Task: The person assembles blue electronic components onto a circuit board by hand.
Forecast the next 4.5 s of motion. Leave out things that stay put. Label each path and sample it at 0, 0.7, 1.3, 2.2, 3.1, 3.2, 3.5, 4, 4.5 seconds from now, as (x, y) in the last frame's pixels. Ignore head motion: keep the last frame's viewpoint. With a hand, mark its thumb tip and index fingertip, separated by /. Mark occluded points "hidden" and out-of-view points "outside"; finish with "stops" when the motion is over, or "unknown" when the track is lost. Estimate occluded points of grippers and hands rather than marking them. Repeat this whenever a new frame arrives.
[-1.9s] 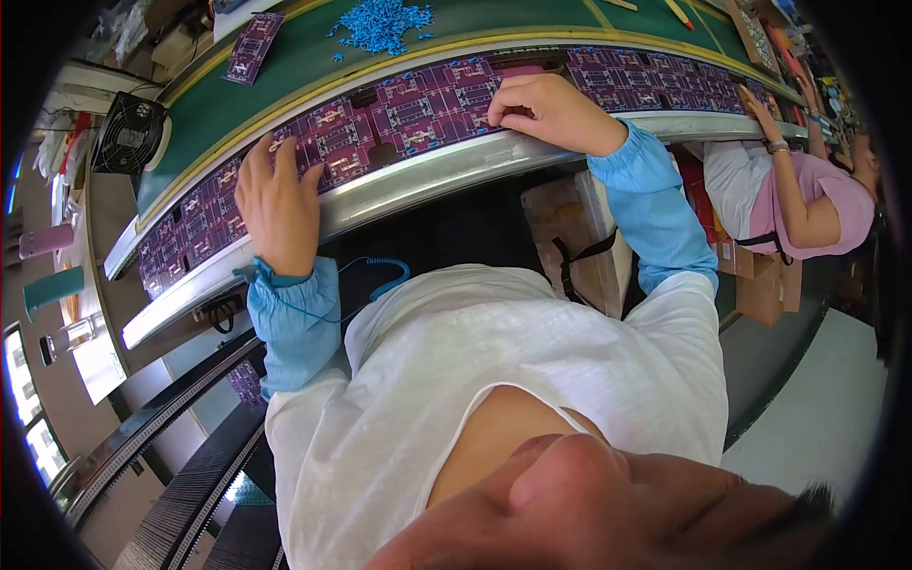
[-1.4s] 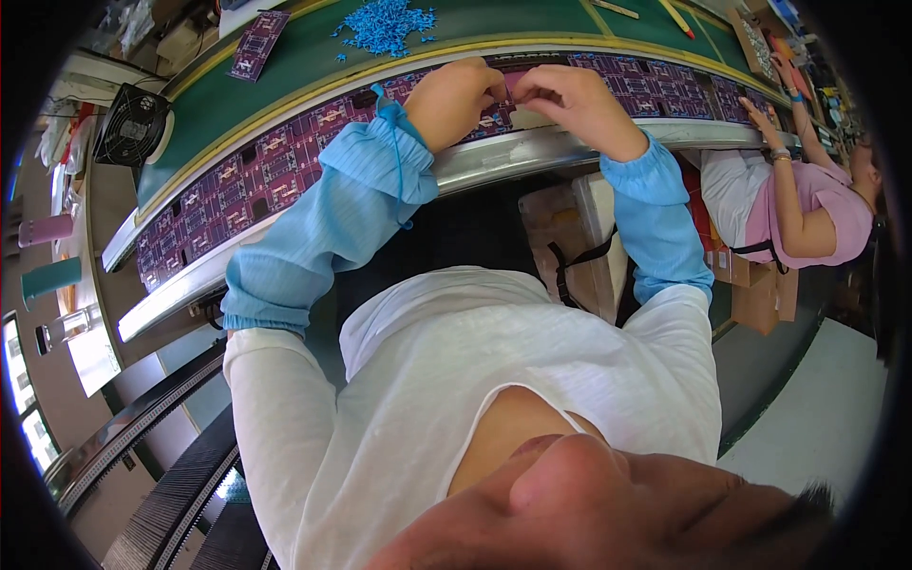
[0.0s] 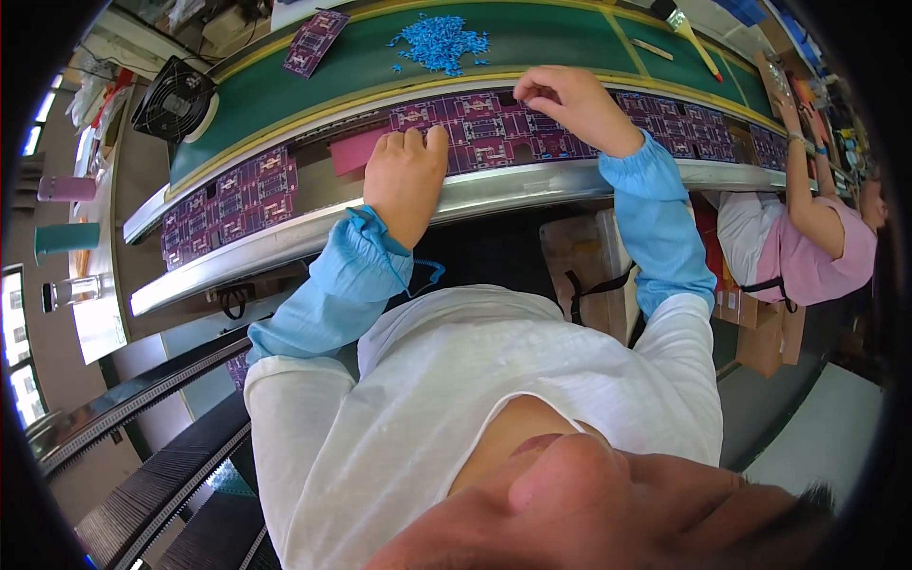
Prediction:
purple circuit board panel: (573, 124) (550, 112) stops
left hand: (423, 157)/(426, 149) (412, 73)/(415, 67) (418, 91)/(421, 79) (422, 97)/(427, 85) (423, 98)/(428, 85) (422, 97)/(427, 85) (422, 98)/(428, 84) (399, 73)/(393, 64) (395, 70)/(391, 62)
right hand: (528, 101)/(521, 92) (469, 93)/(463, 86) (468, 55)/(469, 45) (468, 42)/(470, 41) (471, 38)/(467, 35) (472, 40)/(468, 35) (471, 39)/(470, 35) (485, 81)/(482, 77) (488, 90)/(483, 88)

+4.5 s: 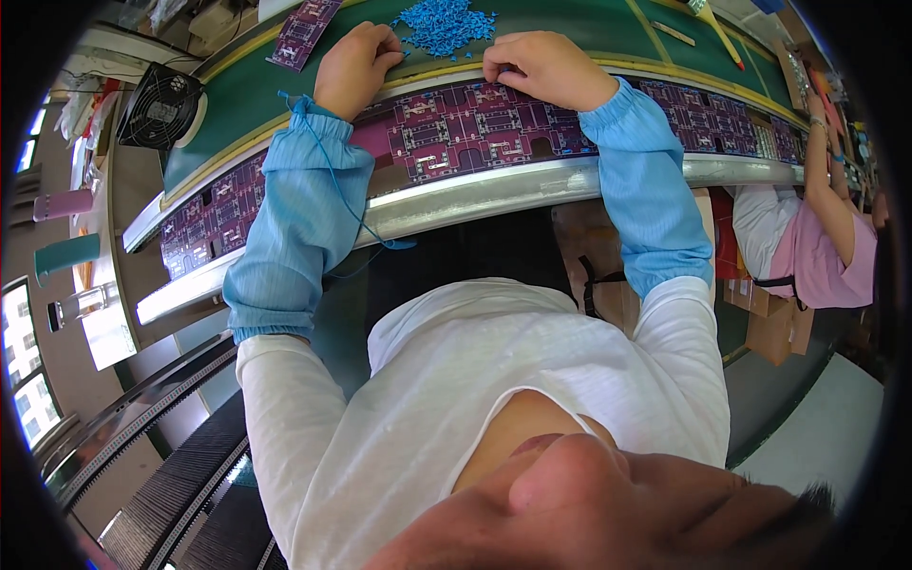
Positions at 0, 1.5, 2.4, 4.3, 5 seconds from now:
left hand: (395, 55)/(390, 47) (404, 91)/(411, 74) (411, 52)/(410, 44) (442, 165)/(445, 151) (440, 135)/(448, 116)
right hand: (500, 76)/(494, 74) (500, 48)/(492, 47) (500, 142)/(495, 137) (480, 44)/(491, 41) (487, 40)/(489, 32)

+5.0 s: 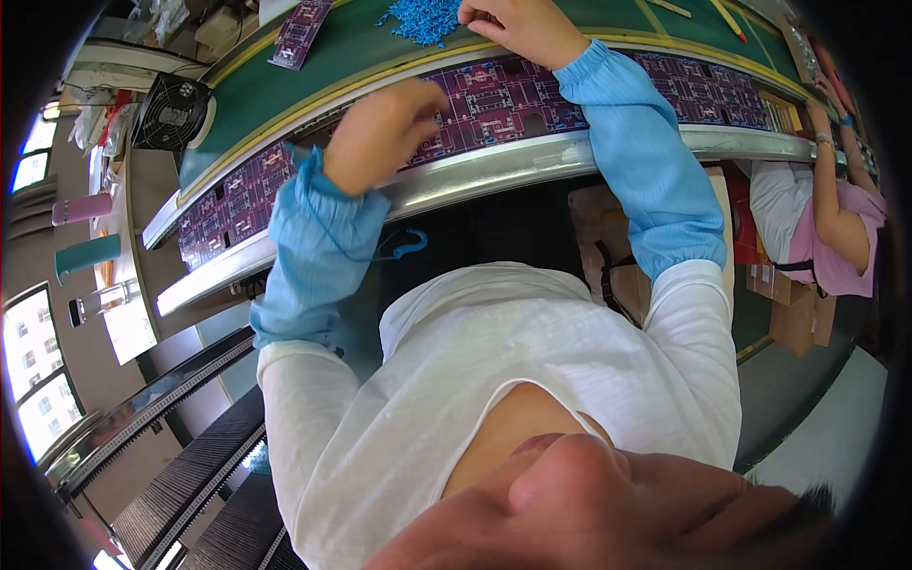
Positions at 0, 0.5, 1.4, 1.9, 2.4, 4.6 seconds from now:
purple circuit board panel: (256, 191) (256, 191) (256, 191) (256, 191) (255, 192) (525, 98)
left hand: (432, 120)/(438, 101) (440, 48)/(436, 35) (415, 126)/(417, 114) (415, 155)/(416, 140) (339, 121)/(333, 108) (415, 17)/(409, 10)
right hand: (470, 25)/(472, 17) (513, 99)/(507, 93) (510, 129)/(506, 119) (503, 120)/(504, 113) (398, 192)/(389, 165) outside

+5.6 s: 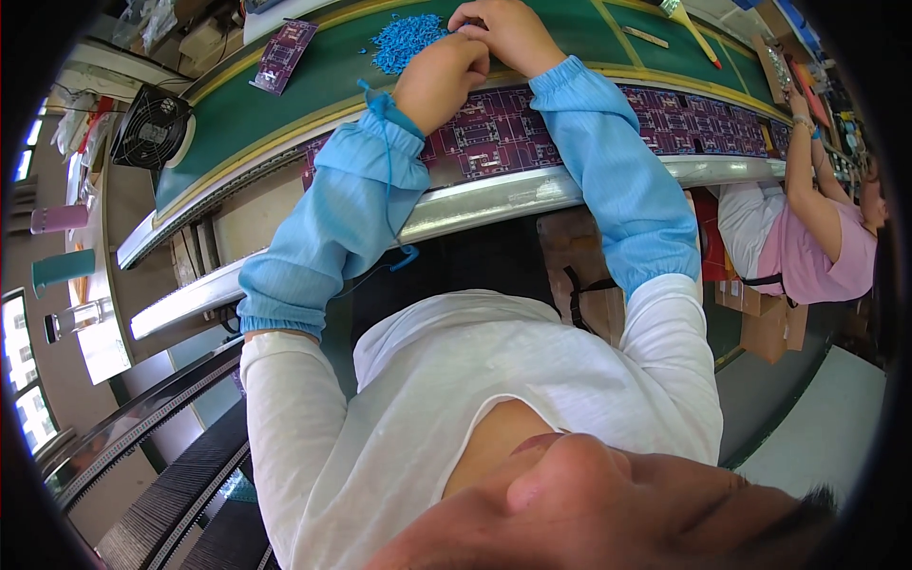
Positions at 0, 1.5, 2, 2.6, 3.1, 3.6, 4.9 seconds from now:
left hand: (476, 74)/(477, 68) (480, 89)/(483, 78) (477, 90)/(482, 77) (442, 66)/(442, 49) (393, 52)/(385, 43) (393, 42)/(391, 38) (463, 90)/(468, 78)
right hand: (463, 31)/(463, 30) (475, 31)/(478, 28) (515, 42)/(518, 40) (524, 86)/(519, 81) stops

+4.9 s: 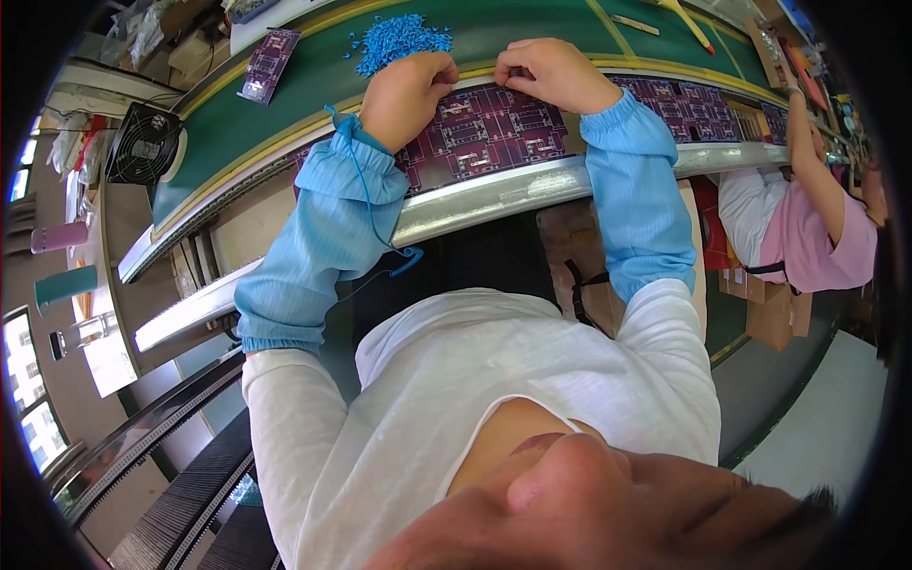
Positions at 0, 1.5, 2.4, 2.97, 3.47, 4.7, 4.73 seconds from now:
left hand: (447, 90)/(451, 76) (447, 91)/(452, 78) (442, 94)/(448, 81) (432, 81)/(436, 69) (384, 58)/(378, 52) (388, 50)/(392, 41) (389, 50)/(393, 41)
right hand: (508, 81)/(502, 75) (511, 81)/(506, 75) (516, 64)/(512, 60) (517, 69)/(513, 67) (527, 76)/(523, 71) stops

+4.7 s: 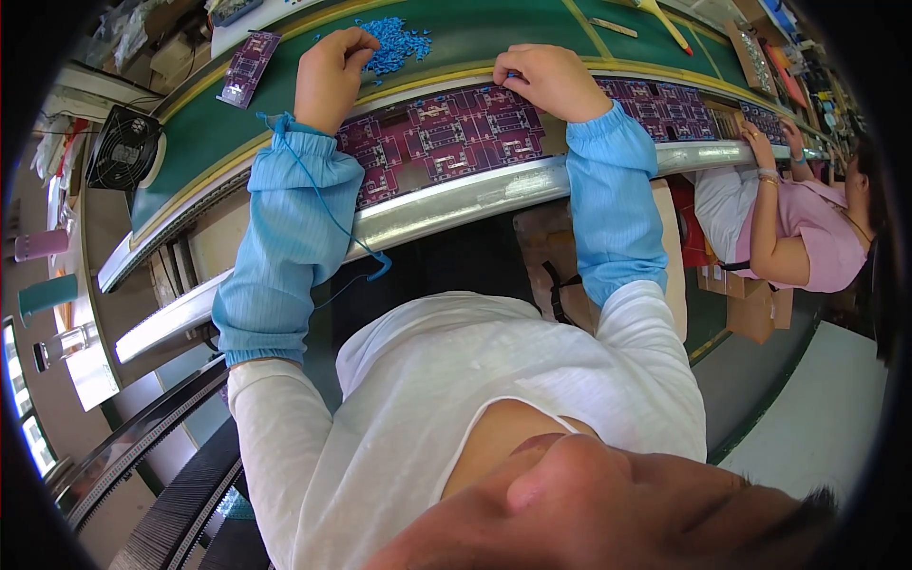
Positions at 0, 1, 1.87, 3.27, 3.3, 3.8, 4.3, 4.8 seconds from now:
left hand: (368, 53)/(372, 44) (451, 137)/(460, 134) (461, 165)/(468, 154) (443, 135)/(442, 128) (443, 134)/(442, 128) (445, 138)/(445, 131) (442, 139)/(444, 132) (448, 157)/(452, 152)
right hand: (504, 80)/(502, 75) (499, 66)/(496, 62) (503, 57)/(504, 54) (516, 156)/(510, 146) (516, 155)/(511, 147) (519, 153)/(513, 144) (465, 55)/(464, 44) (420, 40)/(423, 35)

